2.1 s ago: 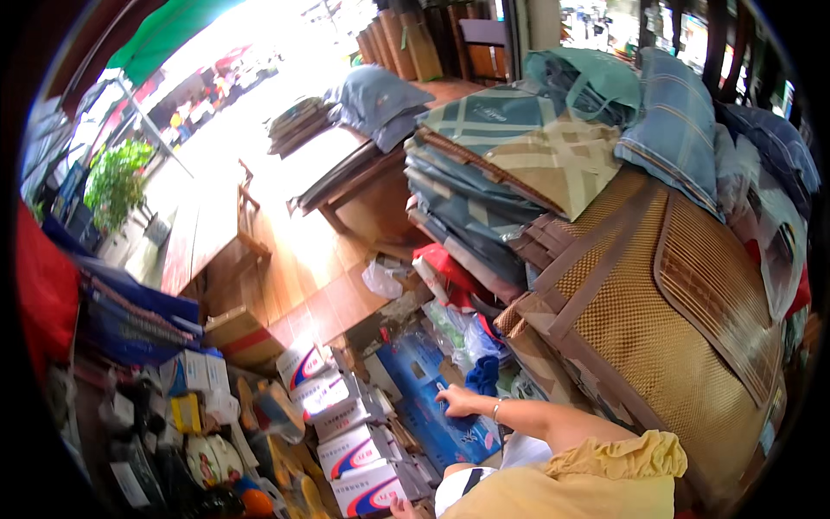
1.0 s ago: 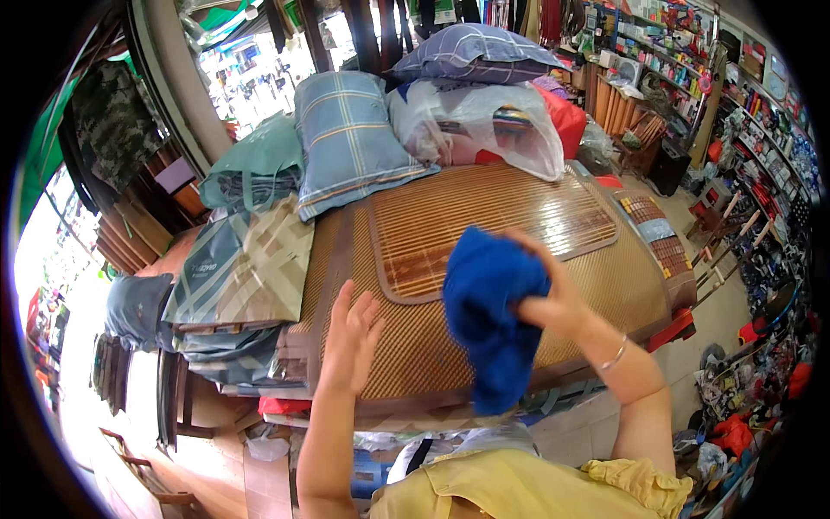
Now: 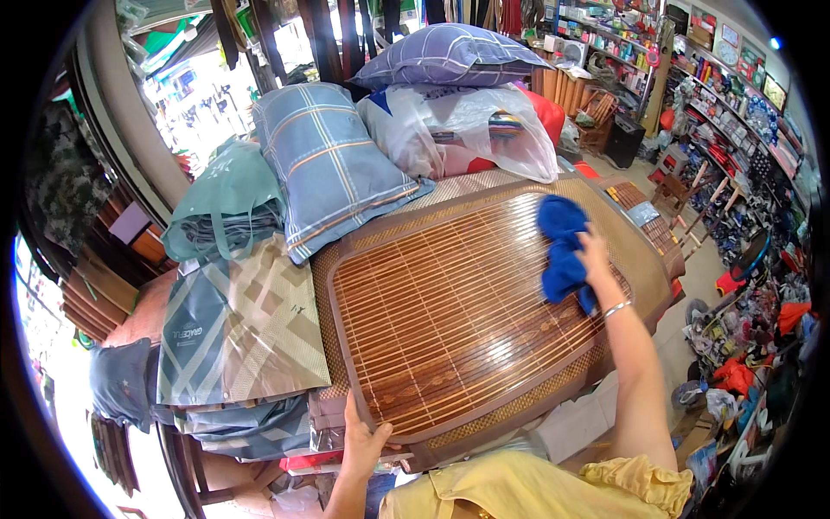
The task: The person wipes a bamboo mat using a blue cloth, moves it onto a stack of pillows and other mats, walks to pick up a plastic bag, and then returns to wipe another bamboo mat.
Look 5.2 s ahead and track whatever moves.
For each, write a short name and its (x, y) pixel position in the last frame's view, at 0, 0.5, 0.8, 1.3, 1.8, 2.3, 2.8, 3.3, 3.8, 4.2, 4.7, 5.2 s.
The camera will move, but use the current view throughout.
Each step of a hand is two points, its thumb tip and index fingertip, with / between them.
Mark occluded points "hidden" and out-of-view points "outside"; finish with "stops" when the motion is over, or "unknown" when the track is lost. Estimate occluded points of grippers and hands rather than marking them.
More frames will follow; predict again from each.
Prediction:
blue cloth: (564, 253) (362, 363) (510, 212) (393, 374) (514, 221) (445, 388) (593, 286) (545, 303) (462, 353) (590, 262) (461, 344) (488, 292)
dark brown slatted bamboo mat: (460, 311) (483, 291) (459, 307) (486, 299) (479, 308) (525, 290) (520, 277) stops
left hand: (388, 425)/(356, 388) (385, 421)/(352, 387) (383, 422)/(347, 391) (385, 418)/(351, 390) (383, 420)/(356, 389) (378, 413)/(355, 383) (429, 423)/(396, 395) (492, 410)/(463, 367) (482, 391)/(451, 352) (445, 375)/(425, 348) (437, 376)/(419, 357) (437, 374)/(422, 354)
right hand: (571, 255)/(570, 235) (366, 367)/(352, 345) (517, 208)/(523, 193) (421, 395)/(397, 378) (520, 217)/(526, 205) (485, 401)/(472, 380) (602, 292)/(609, 275) (586, 305)/(582, 287) (503, 378)/(494, 356) (600, 272)/(606, 256) (516, 342)/(502, 322) (511, 310)/(507, 294)

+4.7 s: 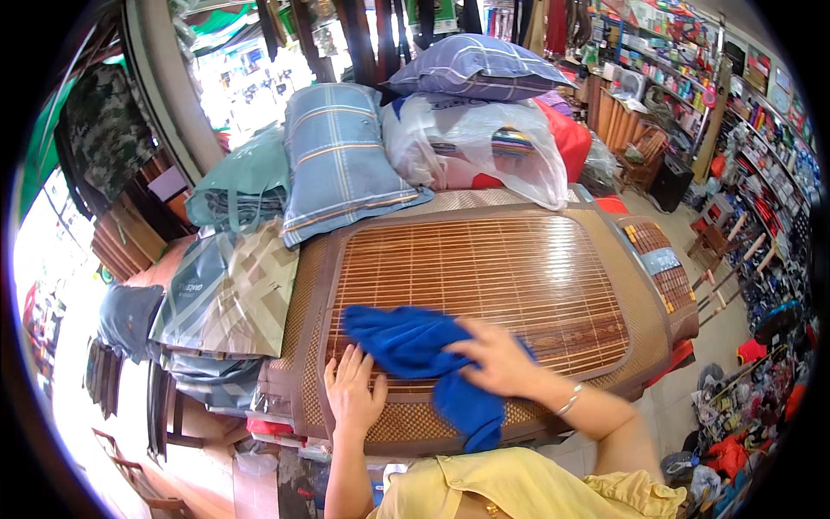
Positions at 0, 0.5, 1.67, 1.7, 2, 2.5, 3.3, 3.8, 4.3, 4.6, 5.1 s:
blue cloth: (431, 357) (474, 312) (461, 353) (477, 344) (546, 260) (426, 282) (402, 240) (381, 318) (484, 312) (536, 323) (572, 320)
left hand: (382, 378)/(370, 355) (382, 376)/(372, 353) outside outside (384, 344)/(377, 314) (377, 342)/(365, 316) (385, 348)/(358, 309) (382, 347)/(360, 314) (385, 341)/(377, 323) (379, 346)/(374, 326) (388, 356)/(385, 327)
right hand: (468, 368)/(456, 344) (477, 335)/(476, 317) (508, 357)/(487, 335) (521, 345)/(501, 324) (531, 281)/(527, 252) (425, 282)/(417, 263) (393, 240)/(393, 226) (396, 317)/(382, 306) (496, 333)/(482, 316) (558, 326)/(553, 306) (554, 332)/(562, 308)

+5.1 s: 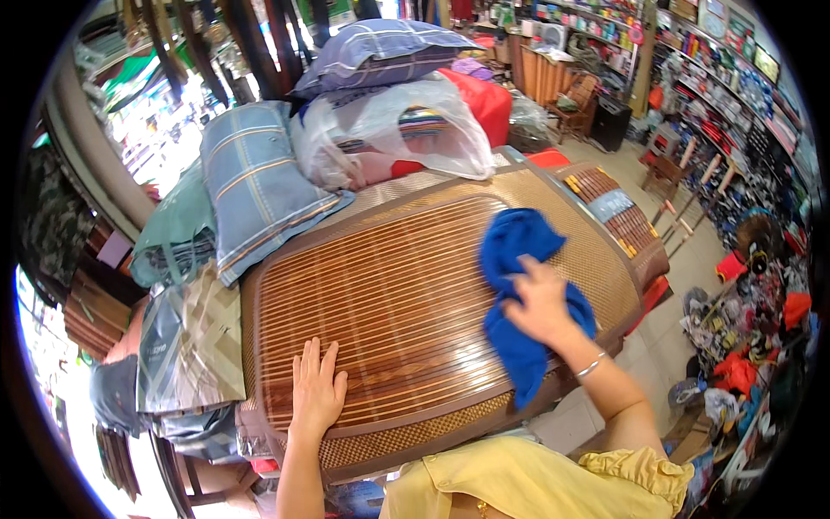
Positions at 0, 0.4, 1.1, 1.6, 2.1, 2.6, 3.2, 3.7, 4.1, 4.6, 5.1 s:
blue cloth: (523, 292) (502, 330) (452, 310) (394, 332) (485, 226) (413, 289) (385, 342) (515, 239) (431, 356) (525, 310) (389, 374)
left hand: (342, 373)/(331, 345) (349, 365)/(339, 334) (352, 362)/(339, 333) (358, 361)/(343, 334) (360, 357)/(345, 329) (361, 358)/(345, 332) (362, 361)/(346, 336) (362, 357)/(350, 331) (356, 361)/(345, 337) (292, 388)/(276, 374) (281, 404)/(270, 388)
right hand: (506, 309)/(509, 282) (527, 348)/(520, 324) (466, 307)/(462, 288) (410, 362)/(396, 343) (482, 228)/(486, 211) (426, 287)/(417, 268) (415, 369)/(394, 353) (511, 248)/(515, 230) (470, 384)/(452, 364) (513, 335)/(508, 310) (431, 405)/(410, 383)

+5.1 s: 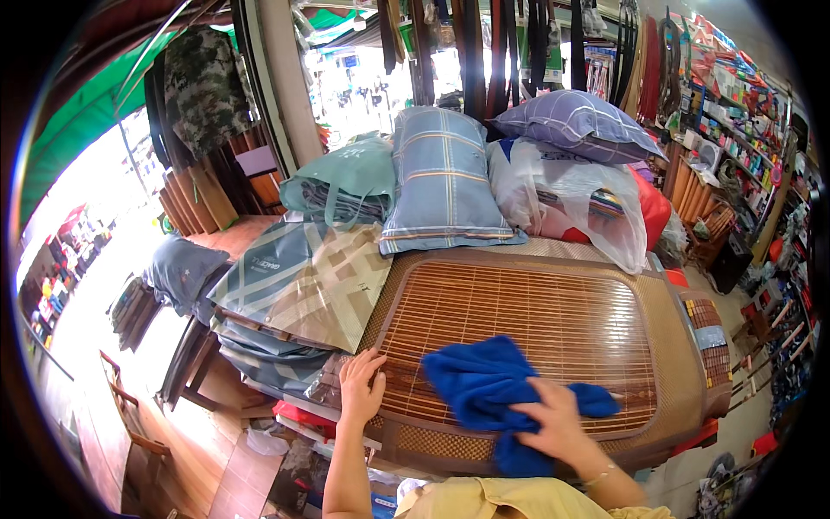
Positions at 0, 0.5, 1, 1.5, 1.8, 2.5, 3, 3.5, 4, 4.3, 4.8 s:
blue cloth: (506, 394) (501, 378) (482, 310) (413, 371) (460, 289) (511, 287) (617, 341) (537, 364) (650, 361) (578, 363) (629, 354)
dark brown slatted bamboo mat: (516, 345) (516, 345) (516, 345) (516, 345) (516, 345) (516, 345) (516, 345) (516, 345) (510, 365) (504, 365) (348, 308)
left hand: (383, 375)/(383, 356) (385, 373)/(383, 350) (369, 376)/(359, 350) (402, 417)/(357, 368) (404, 414)/(371, 364) (401, 416)/(373, 370) (403, 419)/(381, 366) (408, 395)/(380, 362) (414, 395)/(373, 367) (445, 411)/(437, 395) (233, 343)/(240, 336)
right hand: (522, 435)/(519, 409) (496, 427)/(470, 388) (474, 322)/(468, 299) (402, 395)/(378, 381) (445, 294)/(443, 277) (504, 286)/(503, 268) (600, 352)/(601, 324) (555, 375)/(541, 352) (644, 357)/(647, 332) (577, 377)/(572, 351) (637, 361)/(640, 338)

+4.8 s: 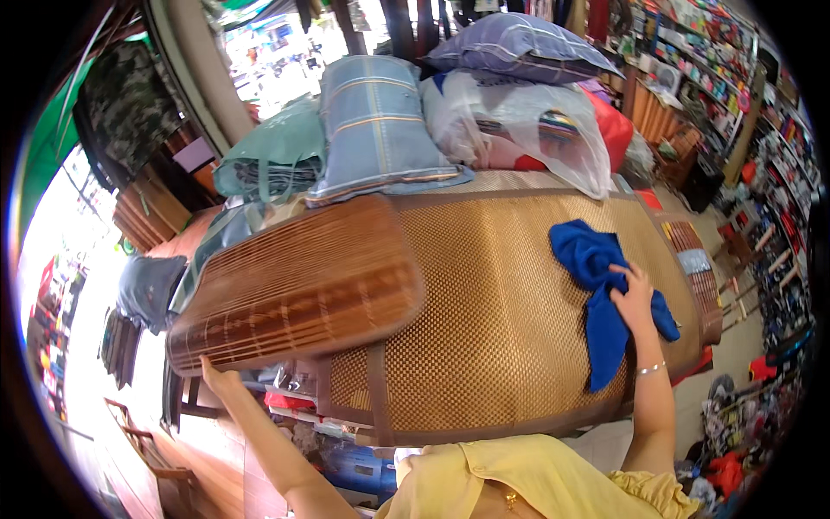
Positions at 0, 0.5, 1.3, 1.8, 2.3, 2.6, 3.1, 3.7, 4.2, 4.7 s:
blue cloth: (603, 285) (463, 344) (491, 334) (543, 253) (541, 271) (398, 367) (484, 229) (384, 290) (414, 263) (437, 221)
dark brown slatted bamboo mat: (298, 285) (290, 277) (252, 281) stops
golden woven mat with brown border: (532, 314) (532, 314) (532, 314) (532, 314) (573, 301) (502, 311) (492, 303) (485, 298) stops
left hand: (198, 353)/(204, 344) (222, 338)/(224, 329) (309, 324)/(294, 311) (385, 332)/(387, 310) (453, 322)/(439, 297) (345, 347)/(338, 330) (339, 348)/(325, 330) (345, 351)/(335, 335) stops
right hand: (612, 293)/(613, 268) (476, 382)/(456, 359) (488, 374)/(472, 352) (543, 255)/(545, 237) (530, 288)/(528, 262) (426, 403)/(394, 393) (479, 235)/(477, 217) (373, 296)/(358, 273) (402, 285)/(387, 264) (429, 217)/(431, 196)

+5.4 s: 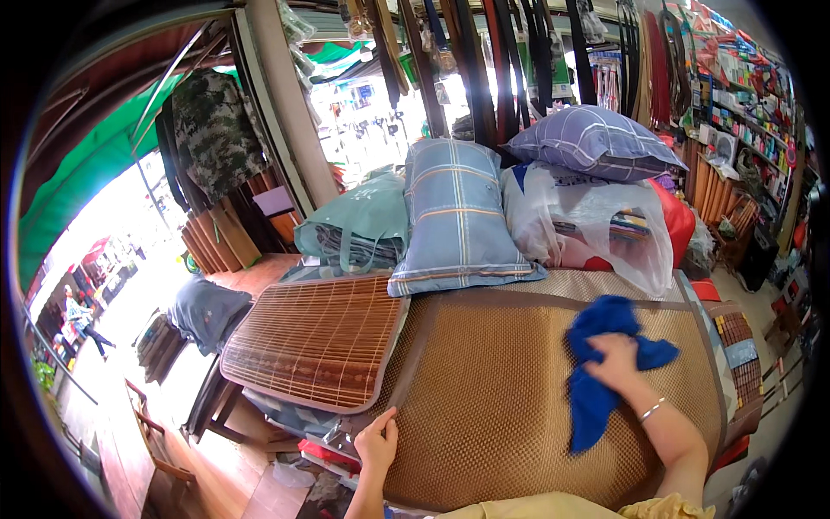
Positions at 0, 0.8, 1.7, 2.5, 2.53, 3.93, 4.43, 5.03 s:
blue cloth: (606, 357) (696, 357) (671, 373) (546, 456) (568, 451) (588, 406) (679, 438) (544, 473)
golden woven mat with brown border: (551, 400) (543, 399) (520, 408) (541, 406) (543, 407) (572, 405) stops
left hand: (392, 420)/(392, 409) (393, 419)/(393, 408) (401, 416)/(400, 404) (391, 416)/(390, 406) (390, 415)/(390, 405) (449, 421)/(450, 396) (454, 415)/(452, 387) (468, 403)/(464, 377)
right hand: (591, 366)/(596, 339) (689, 356)/(698, 336) (687, 374)/(690, 353) (560, 488)/(560, 461) (576, 482)/(580, 454) (566, 410)/(574, 382) (677, 451)/(696, 425) (541, 501)/(543, 484)

